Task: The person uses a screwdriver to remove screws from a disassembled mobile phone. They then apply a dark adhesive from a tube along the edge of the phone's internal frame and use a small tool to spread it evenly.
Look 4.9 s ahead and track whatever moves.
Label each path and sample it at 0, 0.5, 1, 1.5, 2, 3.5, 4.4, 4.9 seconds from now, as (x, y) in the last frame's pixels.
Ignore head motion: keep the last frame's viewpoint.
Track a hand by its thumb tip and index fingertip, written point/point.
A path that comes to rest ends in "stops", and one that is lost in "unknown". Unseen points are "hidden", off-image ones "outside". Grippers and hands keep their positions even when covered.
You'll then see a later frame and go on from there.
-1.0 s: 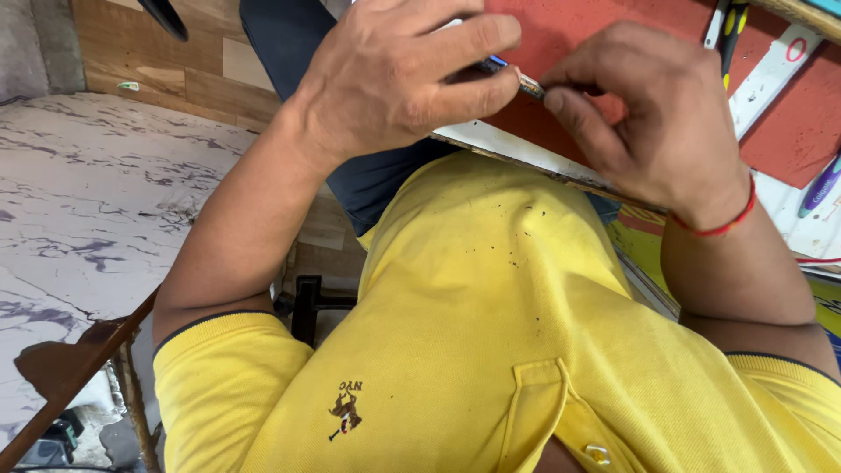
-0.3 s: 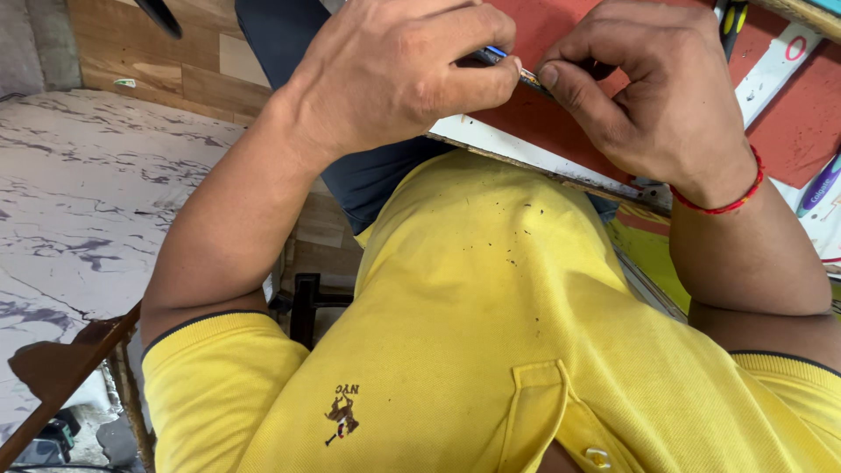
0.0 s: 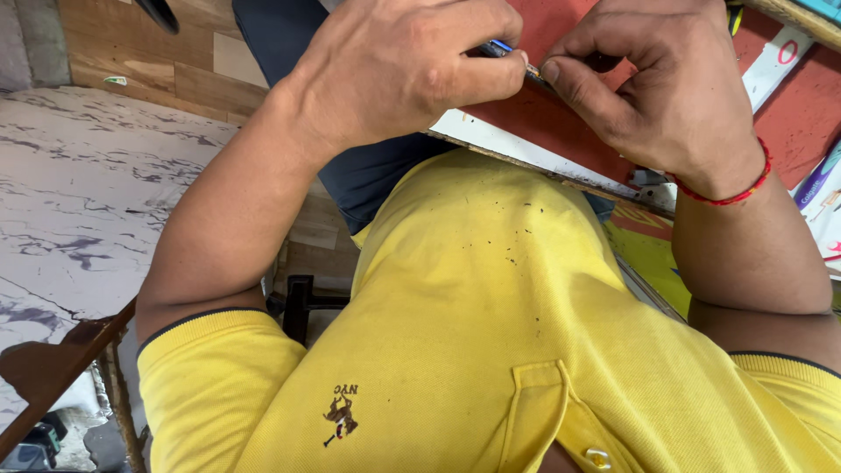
left hand: (492, 61)/(482, 75) (479, 53)/(481, 73) (473, 54)/(479, 72) stops

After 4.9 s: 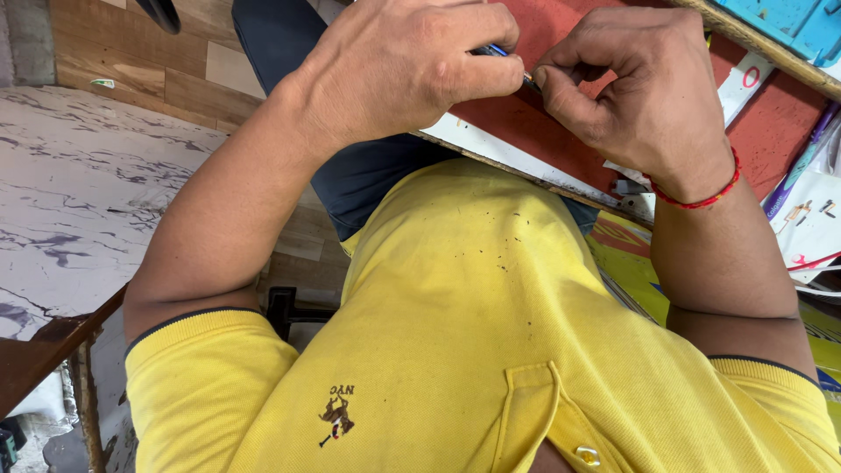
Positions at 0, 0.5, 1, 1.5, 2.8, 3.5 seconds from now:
left hand: (475, 57)/(490, 75) (473, 63)/(486, 75) (473, 71)/(487, 83) (477, 76)/(492, 82) (476, 59)/(498, 77) (477, 59)/(495, 79)

